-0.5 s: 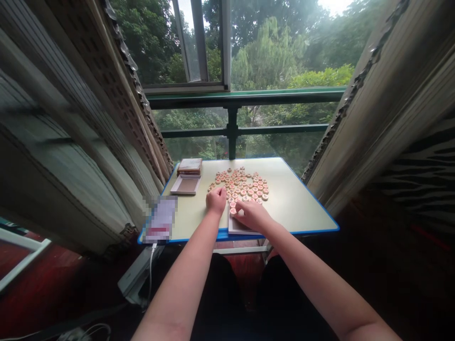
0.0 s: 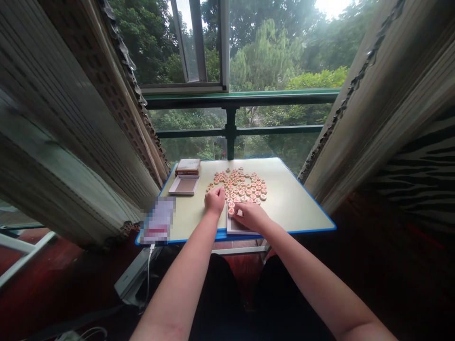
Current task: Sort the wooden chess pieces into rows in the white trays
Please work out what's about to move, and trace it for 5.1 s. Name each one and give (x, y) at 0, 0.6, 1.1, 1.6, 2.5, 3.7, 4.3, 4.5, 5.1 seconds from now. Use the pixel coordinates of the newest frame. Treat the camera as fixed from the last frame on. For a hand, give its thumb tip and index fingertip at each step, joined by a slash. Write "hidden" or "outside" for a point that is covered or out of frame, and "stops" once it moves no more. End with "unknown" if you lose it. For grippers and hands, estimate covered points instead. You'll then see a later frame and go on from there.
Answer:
left hand: (223, 186)/(224, 195) (222, 186)/(224, 195) (223, 187)/(225, 195) (230, 190)/(229, 198) (223, 180)/(225, 181) (224, 180)/(222, 181) (235, 181)/(233, 175) (242, 190)/(242, 182) (243, 192)/(240, 192)
right hand: (235, 214)/(236, 214) (244, 205)/(246, 206) (266, 191)/(265, 190) (265, 191)/(263, 188) (261, 197)/(255, 195) (261, 196)/(256, 195) (261, 194)/(257, 186) (248, 197)/(246, 187) (243, 222)/(245, 221)

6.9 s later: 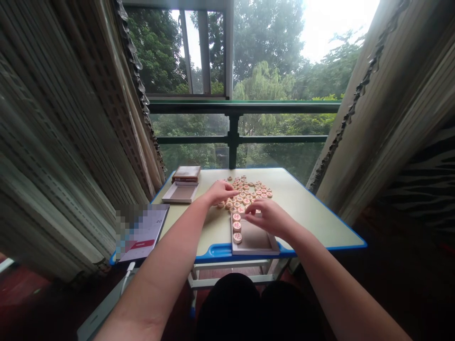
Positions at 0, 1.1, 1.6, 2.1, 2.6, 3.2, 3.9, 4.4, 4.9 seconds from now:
left hand: (239, 193)/(235, 197) (220, 193)/(222, 190) (224, 190)/(223, 188) (240, 184)/(236, 182) (238, 187)/(235, 185) (229, 188)/(229, 186) (231, 191)/(234, 187) (239, 197)/(240, 197) (236, 193)/(237, 194)
right hand: (245, 215)/(245, 216) (261, 193)/(258, 196) (263, 193)/(260, 196) (257, 194)/(254, 193) (253, 197)/(250, 197) (257, 199)/(254, 197) (258, 199)/(254, 199) (272, 198)/(266, 197) (267, 206)/(265, 205)

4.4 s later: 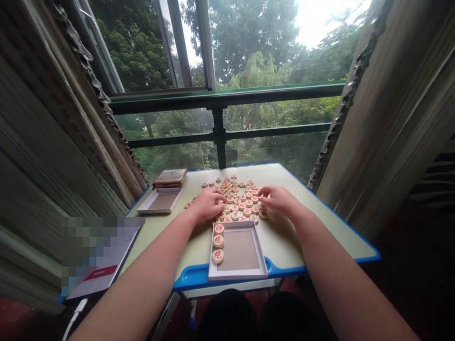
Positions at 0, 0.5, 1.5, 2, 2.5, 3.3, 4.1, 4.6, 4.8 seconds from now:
left hand: (224, 202)/(227, 201) (221, 198)/(223, 198) (222, 199)/(223, 200) (222, 199)/(223, 200) (221, 199)/(223, 187) (207, 192)/(212, 190) (197, 215)/(190, 202) (194, 205)/(199, 193) (194, 199)/(199, 193)
right hand: (262, 200)/(256, 199) (256, 211)/(254, 209) (255, 207)/(252, 206) (267, 192)/(261, 191) (256, 191)/(254, 189) (257, 197)/(255, 197) (253, 198)/(252, 199) stops

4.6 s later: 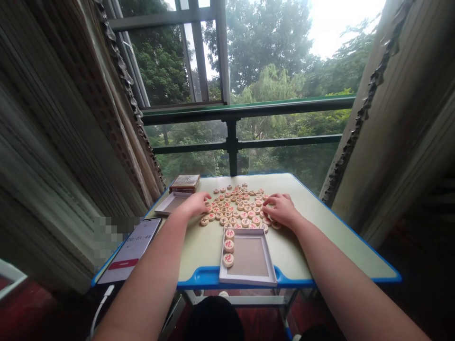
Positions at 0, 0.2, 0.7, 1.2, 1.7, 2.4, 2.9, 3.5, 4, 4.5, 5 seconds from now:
round wooden chess piece with red character: hidden hidden hidden hidden hidden hidden hidden (218, 191) (211, 186) (217, 190) (238, 195)
left hand: (207, 210)/(211, 199) (207, 204)/(212, 199) (214, 205)/(213, 202) (217, 203)/(217, 201) (214, 201)/(214, 200) (224, 197)/(219, 196) (230, 197)/(226, 191) (224, 187)/(222, 195) (212, 183)/(213, 182) (219, 188)/(219, 187) (239, 194)/(237, 188)
right hand: (264, 206)/(263, 207) (263, 206)/(263, 206) (263, 207)/(262, 207) (264, 207)/(262, 207) (265, 206)/(262, 206) (269, 205)/(264, 203) (267, 205)/(263, 205) (266, 205)/(264, 205) (267, 205)/(264, 205) (267, 205)/(264, 206) (248, 204)/(248, 196)

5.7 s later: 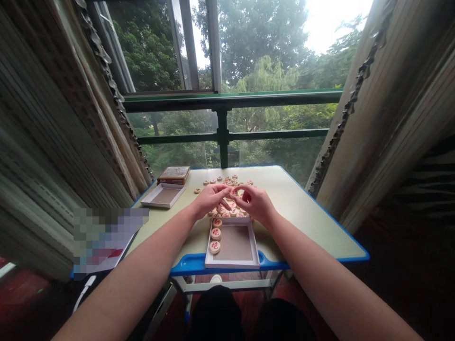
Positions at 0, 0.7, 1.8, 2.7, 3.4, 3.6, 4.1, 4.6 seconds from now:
round wooden chess piece with red character: (233, 192) (237, 206) (218, 241) stops
left hand: (232, 188)/(233, 189) (217, 187)/(218, 186) (222, 196)/(221, 194) (222, 196)/(221, 191) (222, 196)/(221, 191) (222, 195)/(221, 192) (217, 193)/(220, 194) (214, 192)/(221, 192)
right hand: (235, 197)/(234, 191) (237, 205)/(237, 202) (217, 246)/(219, 238) (216, 249)/(215, 238) (215, 254)/(216, 234) (224, 218)/(231, 216) (231, 213)/(236, 215) (260, 191)/(258, 192)

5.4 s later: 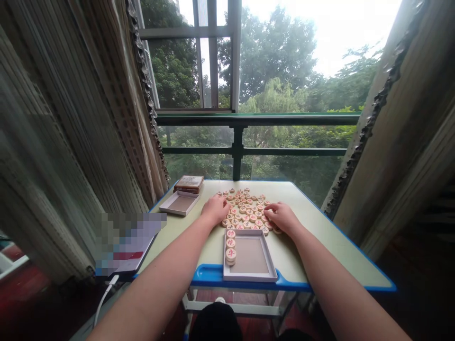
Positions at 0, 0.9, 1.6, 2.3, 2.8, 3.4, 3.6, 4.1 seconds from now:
left hand: (229, 204)/(227, 207) (228, 206)/(228, 206) (220, 206)/(227, 201) (218, 205)/(224, 200) (212, 205)/(219, 196) (215, 213)/(217, 208) (215, 222)/(217, 216) (214, 219)/(222, 212)
right hand: (265, 211)/(264, 212) (267, 210)/(265, 211) (268, 208)/(266, 210) (273, 210)/(271, 208) (274, 208)/(273, 206) (271, 209)/(268, 209) (269, 207)/(267, 207) (250, 231)/(251, 230)

